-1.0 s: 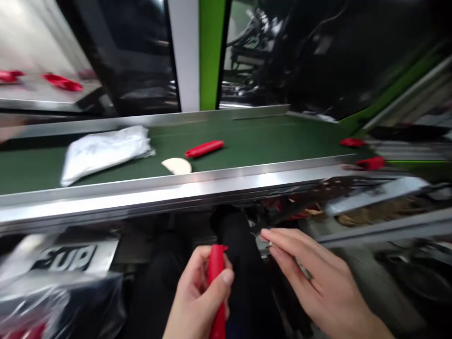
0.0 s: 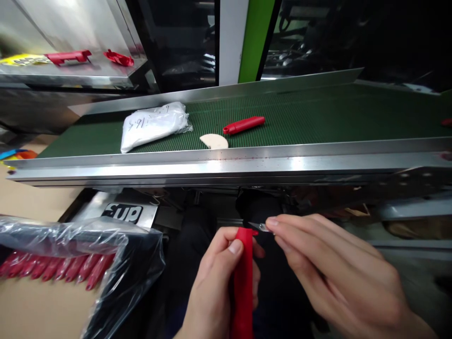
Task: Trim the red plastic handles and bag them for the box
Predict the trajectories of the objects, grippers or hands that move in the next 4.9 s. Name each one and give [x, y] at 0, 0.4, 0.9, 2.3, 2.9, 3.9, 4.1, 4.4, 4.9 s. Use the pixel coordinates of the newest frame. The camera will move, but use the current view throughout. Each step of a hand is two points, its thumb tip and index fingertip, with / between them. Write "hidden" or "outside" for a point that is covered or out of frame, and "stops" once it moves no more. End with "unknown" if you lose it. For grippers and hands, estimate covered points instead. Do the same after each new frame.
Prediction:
red plastic handle: [243, 285] [246, 289] [248, 290] [234, 283] [234, 286] [225, 251] [224, 242] [226, 245] [224, 249]
craft knife with cream handle: [286, 232] [307, 248] [276, 224] [271, 231] [271, 233] [267, 284] [272, 294] [274, 257] [256, 258]
left hand: [238, 237]/[257, 252] [243, 241]/[255, 252] [248, 242]/[251, 252] [232, 235]/[245, 248] [231, 235]/[243, 247] [222, 206]/[232, 219] [219, 201]/[227, 213] [220, 202]/[226, 211] [217, 205]/[227, 212]
right hand: [294, 245]/[274, 233] [285, 244]/[269, 225] [253, 228]/[250, 243] [275, 246]/[253, 230] [273, 249]/[253, 233] [270, 291]/[249, 286] [281, 296]/[254, 286] [267, 265]/[258, 240] [233, 275]/[242, 223]

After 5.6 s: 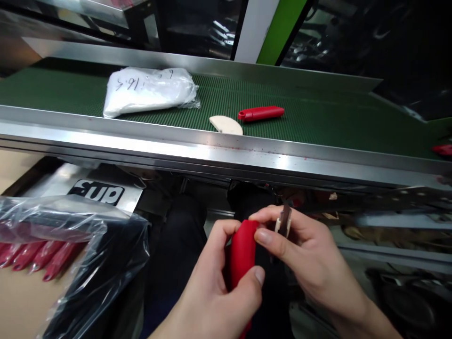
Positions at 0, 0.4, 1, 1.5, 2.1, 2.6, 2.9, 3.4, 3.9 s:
red plastic handle: [242, 268] [224, 265] [215, 266] [224, 272] [231, 278] [246, 290] [232, 300] [229, 310] [233, 311]
craft knife with cream handle: [282, 222] [269, 204] [274, 221] [278, 224] [278, 234] [286, 226] [290, 231] [289, 233] [320, 218]
left hand: [270, 260]/[254, 240] [249, 242]/[241, 231] [237, 233]/[228, 224] [244, 242]/[241, 236] [247, 246]/[254, 247] [254, 266]/[264, 260] [233, 245]/[264, 259] [233, 254]/[262, 280] [241, 267]/[270, 296]
right hand: [258, 232]/[250, 225] [255, 215]/[252, 203] [265, 234]/[244, 215] [271, 237]/[254, 218] [279, 249]/[262, 232] [285, 240]/[274, 221] [288, 248]/[272, 236] [287, 252]/[263, 245] [307, 228]/[304, 212]

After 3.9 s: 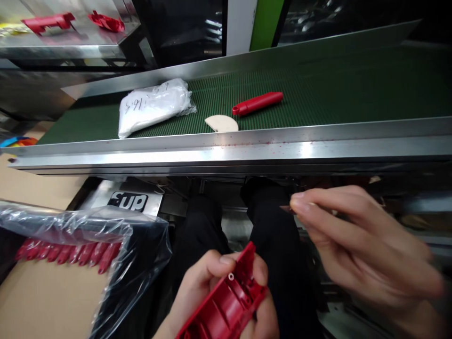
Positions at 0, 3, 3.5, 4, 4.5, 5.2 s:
red plastic handle: [225, 303] hidden hidden [166, 194] [158, 226] [225, 229]
craft knife with cream handle: [321, 209] [289, 118] stops
small clear plastic bag: hidden hidden [171, 105] [144, 77] [186, 204] [217, 229]
right hand: [308, 221]/[292, 205] [159, 114]/[163, 111] [163, 109]/[171, 107] [148, 73]/[155, 80] [190, 194]/[193, 196] [263, 254]/[248, 245]

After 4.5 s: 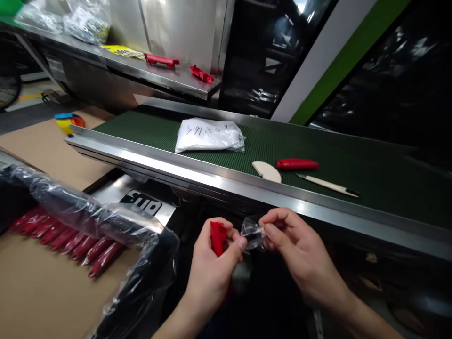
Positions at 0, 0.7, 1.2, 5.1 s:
red plastic handle: [218, 245] [287, 268] [271, 270] hidden
red plastic handle: [297, 164] [297, 164] [297, 164] [279, 141]
small clear plastic bag: [252, 234] [255, 264] [255, 267] hidden
left hand: [244, 233]/[232, 229] [240, 246]/[237, 242] [241, 243]/[242, 245] unknown
right hand: [263, 227]/[259, 228] [325, 303]/[320, 290] [303, 316]/[286, 299] [293, 161]/[296, 146]

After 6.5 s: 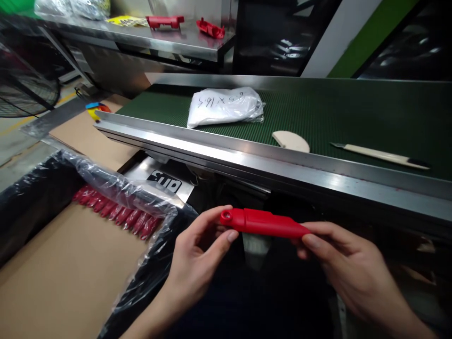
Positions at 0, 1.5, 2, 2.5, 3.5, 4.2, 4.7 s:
red plastic handle: [263, 223] hidden hidden [233, 223] [354, 267] [293, 259] [270, 236]
small clear plastic bag: hidden [239, 103] [242, 82] [272, 207] [300, 242] [290, 261] [254, 224]
right hand: [303, 240]/[296, 230] [232, 107]/[235, 106] [251, 78]/[250, 88] [276, 211]/[264, 212] [415, 328]/[420, 325] [324, 290]/[305, 279] [292, 267]/[286, 259]

